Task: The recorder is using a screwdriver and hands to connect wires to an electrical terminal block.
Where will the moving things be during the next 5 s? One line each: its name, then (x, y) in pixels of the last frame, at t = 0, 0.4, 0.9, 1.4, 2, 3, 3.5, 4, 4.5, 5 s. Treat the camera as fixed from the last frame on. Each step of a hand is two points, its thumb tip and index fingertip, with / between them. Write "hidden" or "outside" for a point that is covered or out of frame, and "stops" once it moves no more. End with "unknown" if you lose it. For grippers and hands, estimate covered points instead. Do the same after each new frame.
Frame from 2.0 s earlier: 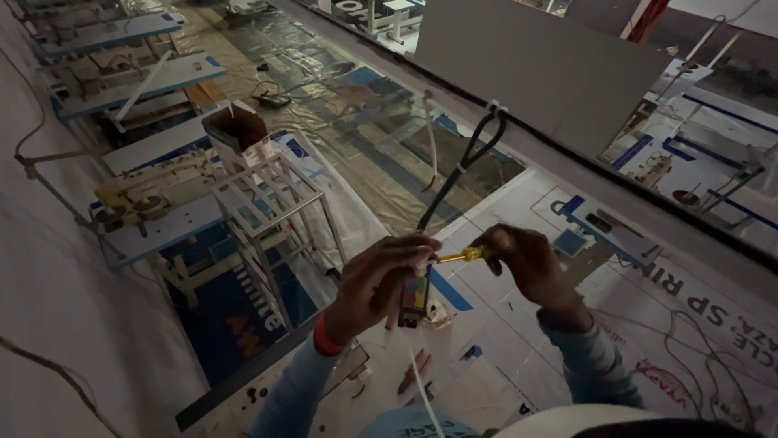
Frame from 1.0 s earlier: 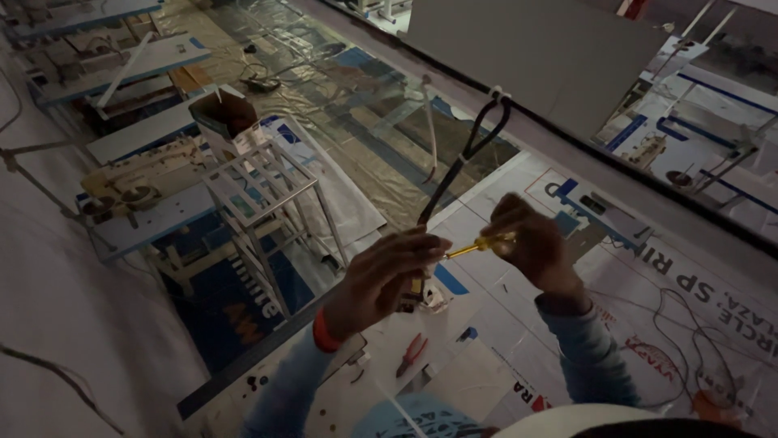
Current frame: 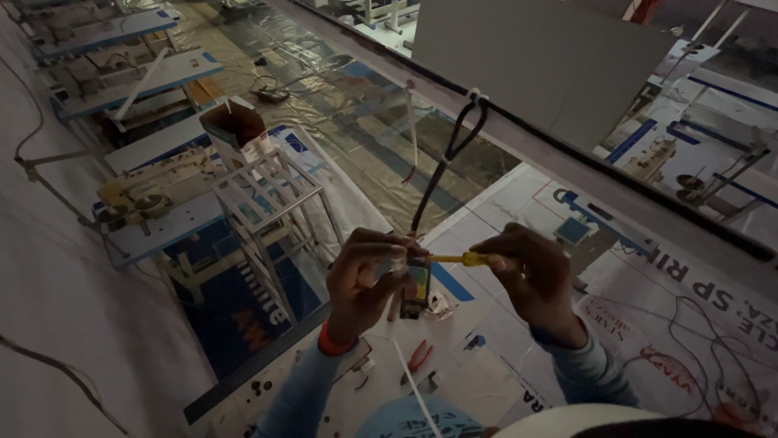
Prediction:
yellow screwdriver: (470, 259) (466, 262) (469, 264) (465, 276) (463, 278) (465, 270) (465, 270) (466, 268) (475, 273) (507, 271)
small white terminal block: (399, 262) (402, 265) (410, 264) (408, 260) (406, 254) (407, 250) (408, 247) (407, 248) (404, 251) hidden
looped black electrical cable: (444, 162) (442, 166) (444, 165) (447, 166) (447, 163) (449, 156) (458, 155) (458, 156) (461, 160) (461, 166)
left hand: (409, 273)/(400, 252) (408, 274)/(401, 253) (408, 270)/(406, 248) (406, 263)/(401, 243) (406, 257)/(401, 236) (407, 254)/(402, 232) (410, 254)/(398, 225) (409, 258)/(397, 230) (406, 264)/(394, 232) (459, 286)/(479, 263)
right hand: (492, 258)/(481, 248) (485, 264)/(475, 253) (482, 266)/(478, 251) (463, 286)/(476, 268) (469, 296)/(478, 269) (477, 290)/(486, 265) (477, 296)/(480, 268) (473, 300)/(483, 255) (499, 286)/(503, 277) (500, 241)/(461, 221)

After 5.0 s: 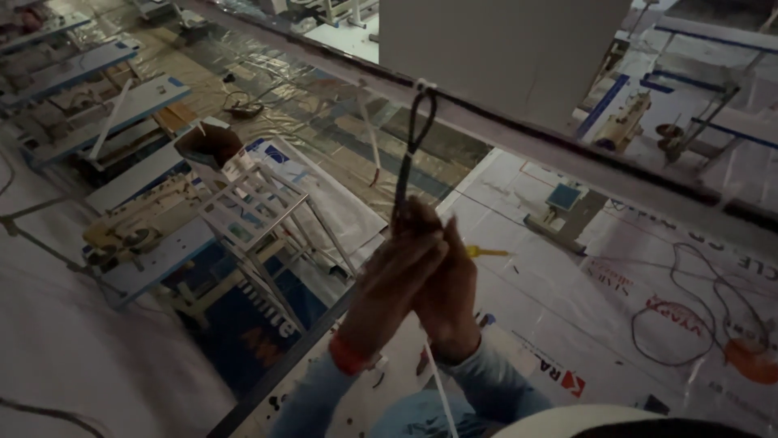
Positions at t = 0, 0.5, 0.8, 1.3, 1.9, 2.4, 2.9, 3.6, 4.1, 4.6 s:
yellow screwdriver: (470, 251) (474, 256) (456, 257) (467, 260) (483, 269) (481, 286) (483, 289) (447, 231) (423, 208) (431, 192)
small white terminal block: hidden hidden hidden (407, 258) (415, 264) (421, 265) (415, 260) (368, 265) stops
looped black electrical cable: (408, 155) (401, 161) (400, 161) (410, 165) (418, 152) (422, 151) (425, 147) (403, 135) (383, 137) (380, 144)
left hand: (428, 274)/(442, 248) (417, 269)/(436, 247) (417, 267)/(429, 245) (421, 267)/(409, 242) (431, 273)/(418, 248) (434, 274)/(419, 248) (433, 274)/(412, 244) (363, 141)/(377, 122) (366, 144)/(369, 142) (368, 162)/(366, 155)
right hand: (460, 223)/(417, 209) (455, 227)/(418, 206) (459, 228)/(422, 210) (466, 231)/(432, 215) (452, 264)/(426, 271) (452, 286)/(423, 288) (454, 286)/(427, 298) (414, 178)/(414, 163) (384, 160)/(376, 144) (406, 140)/(403, 126)

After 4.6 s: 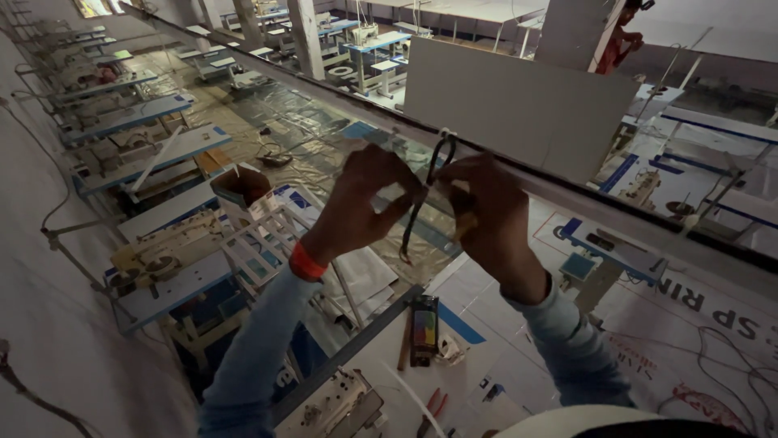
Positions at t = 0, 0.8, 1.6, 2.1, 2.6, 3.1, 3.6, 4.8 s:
yellow screwdriver: (464, 224) hidden hidden (488, 216) (450, 231) (451, 241) (462, 235) hidden
looped black electrical cable: (428, 185) (429, 188) (426, 190) (425, 187) (426, 197) stops
left hand: (417, 198)/(415, 193) (409, 192)/(409, 187) (415, 184)/(415, 178) (407, 174)/(413, 173) (407, 185)/(409, 185) (412, 184)/(410, 184) (415, 198)/(415, 192) (422, 200)/(423, 198)
right hand: (447, 183)/(447, 173) (443, 179)/(439, 174) (431, 182)/(441, 184) (451, 181)/(452, 177) (428, 185)/(431, 179) (436, 200)/(432, 193) (436, 196)/(436, 187) (431, 194)/(438, 192)

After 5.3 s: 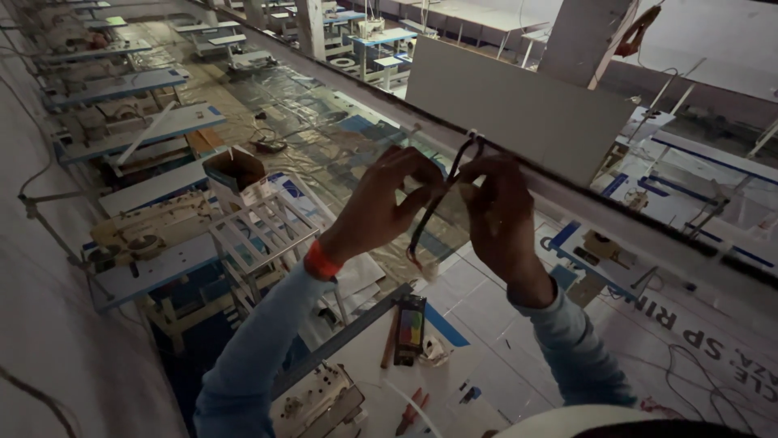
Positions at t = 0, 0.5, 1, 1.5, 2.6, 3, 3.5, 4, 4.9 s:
yellow screwdriver: (489, 221) (463, 228) (465, 223) (445, 208) (424, 200) (394, 201) (409, 207) (425, 215) (423, 224)
small white terminal block: (429, 273) (429, 273) (429, 273) (429, 273) (369, 228) (338, 205) (348, 214) (358, 225) (370, 222)
looped black electrical cable: (447, 183) (441, 183) (441, 176) (436, 172) (412, 182) (400, 180) (401, 195) (405, 198) (408, 202)
left hand: (437, 189)/(439, 184) (434, 189)/(439, 181) (427, 177)/(428, 172) (406, 158)/(409, 150) (378, 230)/(363, 204) (340, 202)/(330, 184) (361, 212)/(350, 195) (360, 217)/(366, 199) (358, 219)/(363, 199)
right hand: (461, 185)/(468, 174) (460, 185)/(464, 182) (446, 183)/(452, 173) (445, 167)/(445, 158) (412, 157)/(407, 147) (384, 183)/(372, 161) (377, 183)/(372, 175) (396, 196)/(391, 191) (395, 206)/(386, 200)

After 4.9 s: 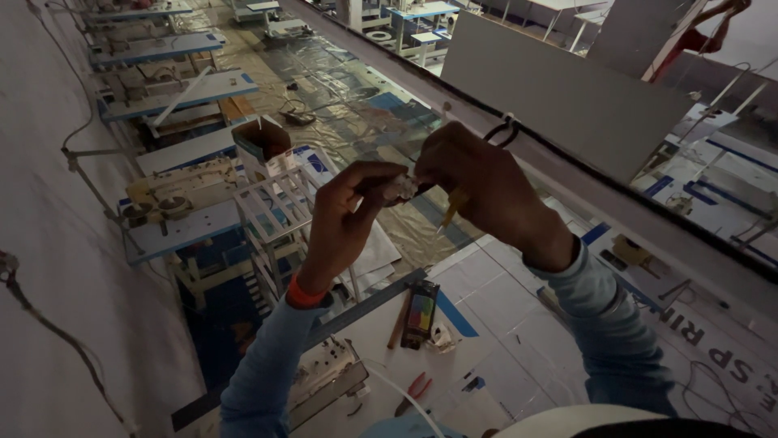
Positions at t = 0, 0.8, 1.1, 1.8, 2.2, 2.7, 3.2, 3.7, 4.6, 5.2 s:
yellow screwdriver: (457, 201) (450, 205) (458, 201) (487, 217) (486, 214) (478, 215) (468, 216) (462, 209) (462, 202) (457, 200)
small white terminal block: (405, 187) (404, 189) (408, 189) (406, 188) (402, 185) (401, 185) (405, 185) (416, 183) stops
looped black electrical cable: (442, 176) (441, 188) (445, 189) (471, 163) stops
left hand: (388, 190)/(395, 170) (394, 195)/(399, 175) (397, 196)/(404, 174) (401, 192)/(421, 179) (406, 194)/(419, 174) (410, 195)/(420, 178) (411, 195)/(421, 174) (410, 194)/(421, 173) (403, 187)/(417, 163) (411, 186)/(424, 167)
right hand: (429, 179)/(420, 171) (425, 170)/(423, 154) (428, 173)/(426, 152) (484, 232)/(496, 215) (489, 224)/(499, 209) (482, 228)/(490, 207) (463, 237)/(482, 209) (463, 229)/(490, 211) (477, 213)/(485, 210) (466, 225)/(478, 208)

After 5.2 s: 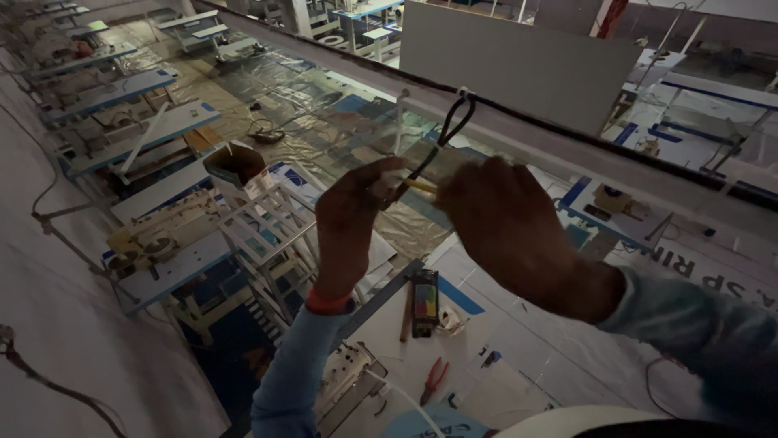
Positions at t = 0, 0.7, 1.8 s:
yellow screwdriver: (433, 190) (440, 197) (446, 211)
small white terminal block: (391, 181) (395, 187) (398, 198)
left hand: (384, 185)/(394, 163) (391, 194)/(397, 168) (392, 207)/(397, 187)
right hand: (446, 213)/(455, 194) (443, 210)/(447, 197) (445, 217)/(456, 218)

